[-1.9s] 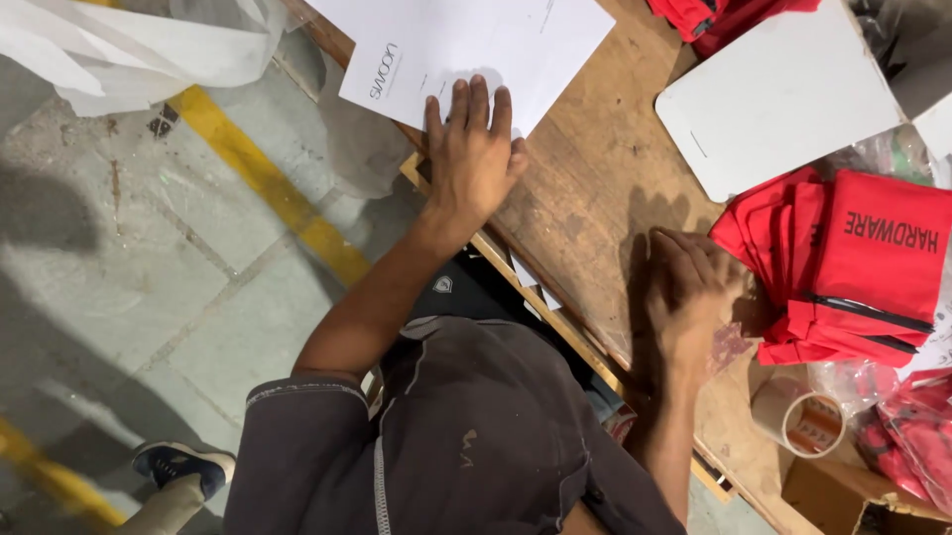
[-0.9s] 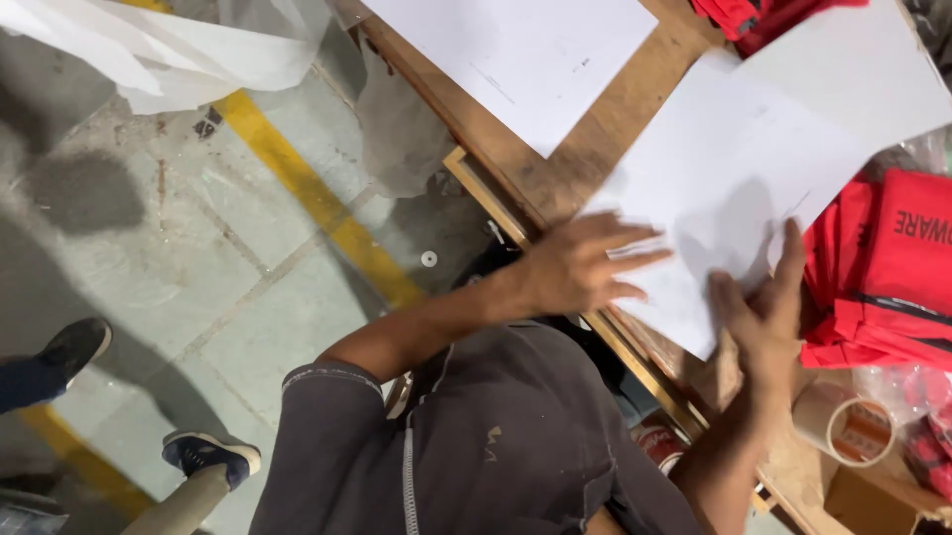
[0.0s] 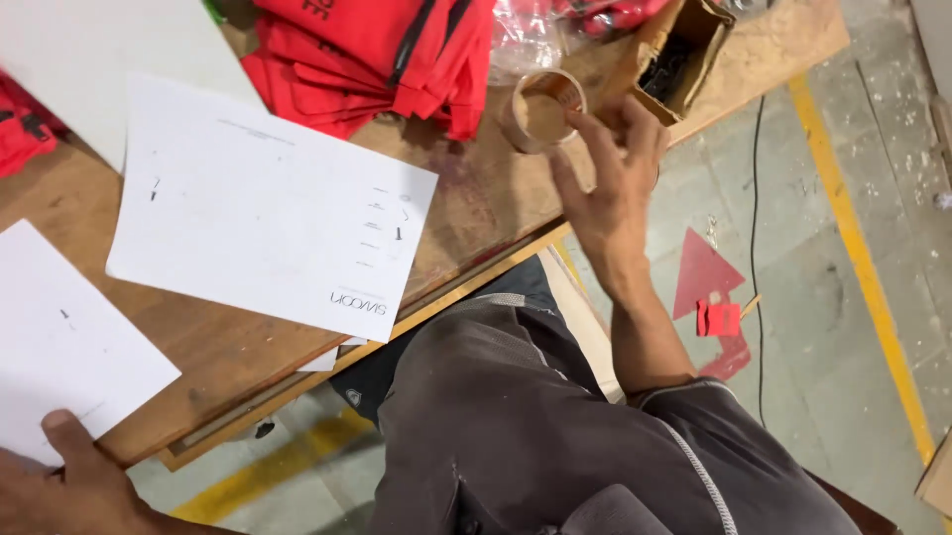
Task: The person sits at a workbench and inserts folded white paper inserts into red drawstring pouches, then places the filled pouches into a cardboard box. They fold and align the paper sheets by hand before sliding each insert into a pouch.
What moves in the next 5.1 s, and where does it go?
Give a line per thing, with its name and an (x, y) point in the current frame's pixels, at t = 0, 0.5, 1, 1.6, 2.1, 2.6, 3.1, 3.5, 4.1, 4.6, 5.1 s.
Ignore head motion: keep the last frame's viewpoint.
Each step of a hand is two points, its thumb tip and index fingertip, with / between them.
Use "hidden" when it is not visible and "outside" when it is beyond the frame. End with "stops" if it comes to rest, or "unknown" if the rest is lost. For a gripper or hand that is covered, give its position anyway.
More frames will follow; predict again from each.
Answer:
stack of white printed sheets: (45, 349) (45, 349) (45, 349) outside outside outside outside outside outside outside outside
roll of clear tape with orange core: (541, 111) (308, 164) outside outside stops
left hand: (72, 416)/(28, 429) (3, 403)/outside outside outside outside outside outside outside outside outside outside
right hand: (554, 154)/(574, 112) (402, 186)/(391, 162) outside outside outside outside outside outside outside outside outside

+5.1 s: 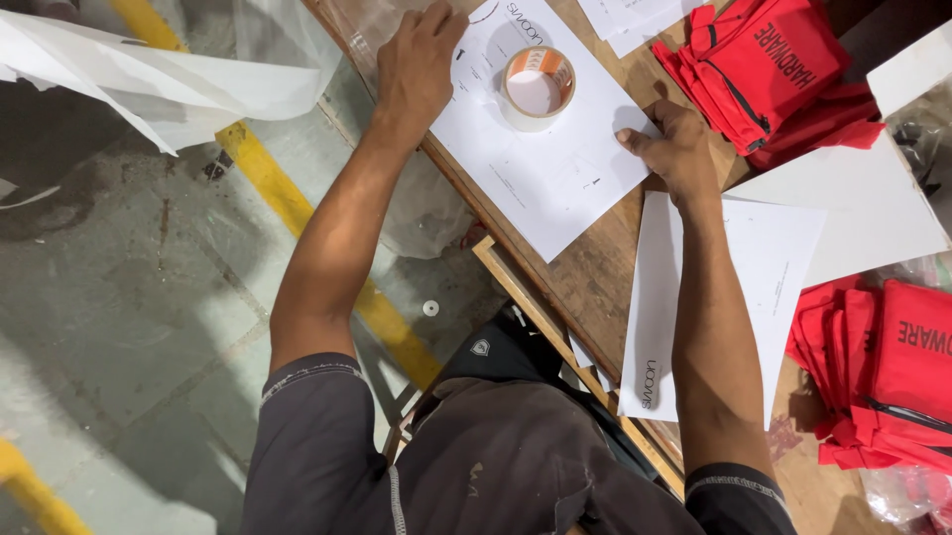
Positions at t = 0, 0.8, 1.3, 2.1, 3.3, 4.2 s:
white printed paper sheet: (714, 312) (714, 312) (714, 312) (699, 344) (701, 439) (768, 414)
stack of white printed sheets: (528, 122) (519, 86) (505, 50) stops
left hand: (434, 50)/(454, 24) (444, 65)/(425, 19) (511, 205)/(501, 170) (657, 469)/(702, 436) (791, 328)/(793, 330) (681, 457)/(700, 456)
right hand: (618, 136)/(634, 133) (617, 100)/(621, 98) (672, 107)/(694, 77) (769, 452)/(800, 459) (703, 509)/(736, 492) outside/(689, 524)

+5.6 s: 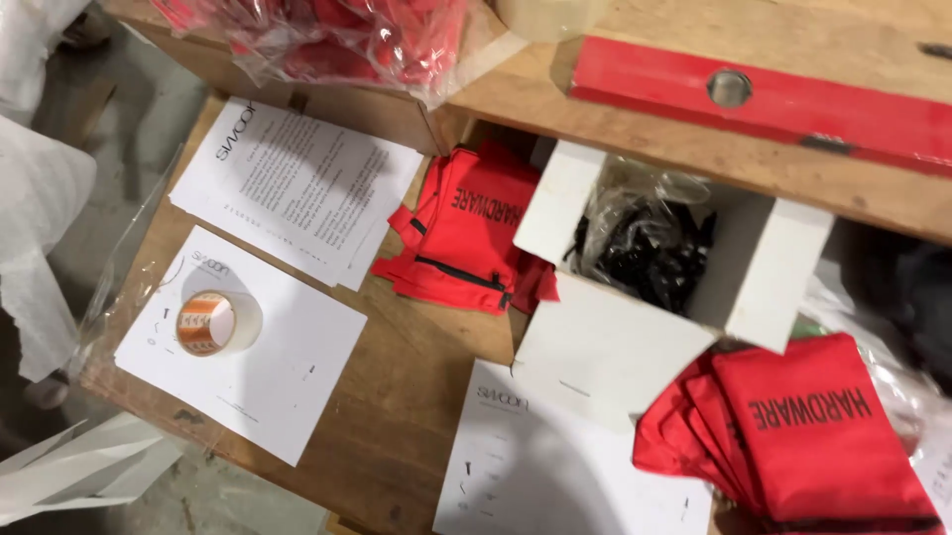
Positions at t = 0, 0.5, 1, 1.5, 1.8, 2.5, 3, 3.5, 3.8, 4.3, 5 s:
red HARDWARE zipper pouch: (826, 431) (826, 431) (826, 431) (826, 431) (826, 431) (826, 431) (826, 431) (826, 431) (826, 431) (940, 379) (915, 392)
left hand: (431, 320)/(432, 313) (427, 392)/(427, 382) outside (533, 504)/(539, 479) (538, 513)/(542, 480) (524, 509)/(533, 481) (507, 516)/(515, 491) (523, 505)/(524, 484) outside (933, 458)/(944, 429) (912, 469)/(903, 457)
right hand: (654, 374)/(661, 356) (657, 437)/(663, 432) outside (644, 459)/(661, 441) (656, 460)/(666, 446) (685, 481)/(689, 475) (746, 527)/(761, 531) outside outside outside (945, 480)/outside

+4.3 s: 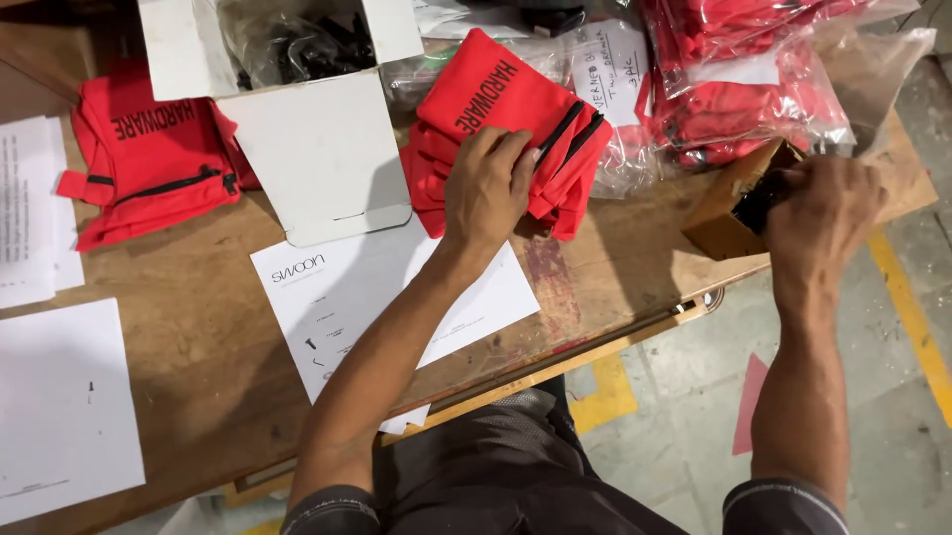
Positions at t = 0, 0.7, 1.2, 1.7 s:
red HARDWARE zipper pouch: (503, 107) (484, 119) (448, 217) (365, 330)
left hand: (535, 151)/(525, 131) (514, 160)/(502, 156) (519, 224)/(495, 228) (395, 344)/(379, 349)
right hand: (808, 182)/(800, 178) (549, 158)/(545, 151) (531, 174)/(540, 127) (411, 273)/(389, 244)

